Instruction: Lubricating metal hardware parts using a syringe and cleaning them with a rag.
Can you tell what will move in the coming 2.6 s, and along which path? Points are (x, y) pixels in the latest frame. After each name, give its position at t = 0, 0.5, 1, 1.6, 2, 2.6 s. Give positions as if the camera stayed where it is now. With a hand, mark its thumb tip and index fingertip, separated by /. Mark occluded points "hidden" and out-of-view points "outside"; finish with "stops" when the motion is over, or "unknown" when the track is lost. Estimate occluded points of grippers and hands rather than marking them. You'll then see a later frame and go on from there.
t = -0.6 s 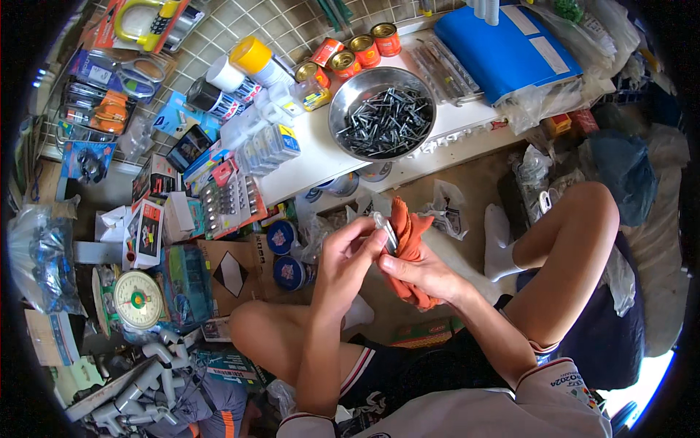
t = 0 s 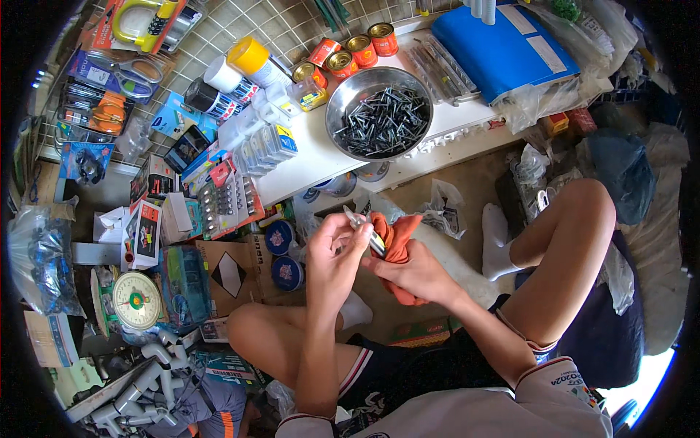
orange rag: (398, 252) (371, 242) (386, 272) (395, 276) (383, 267) (396, 273)
metal part in clear sleeve with yellow label: (367, 232) (339, 221) (347, 228) (354, 233) (354, 225) (346, 231)
left hand: (369, 226)/(365, 223) (339, 214)/(338, 208) (338, 217)/(346, 213) (341, 217)/(352, 214) (348, 216)/(347, 213) (336, 217)/(339, 199)
right hand: (366, 261)/(380, 265) (366, 264)/(378, 241) (381, 245)/(360, 257) (387, 247)/(385, 287) (374, 256)/(374, 259) (381, 245)/(369, 283)

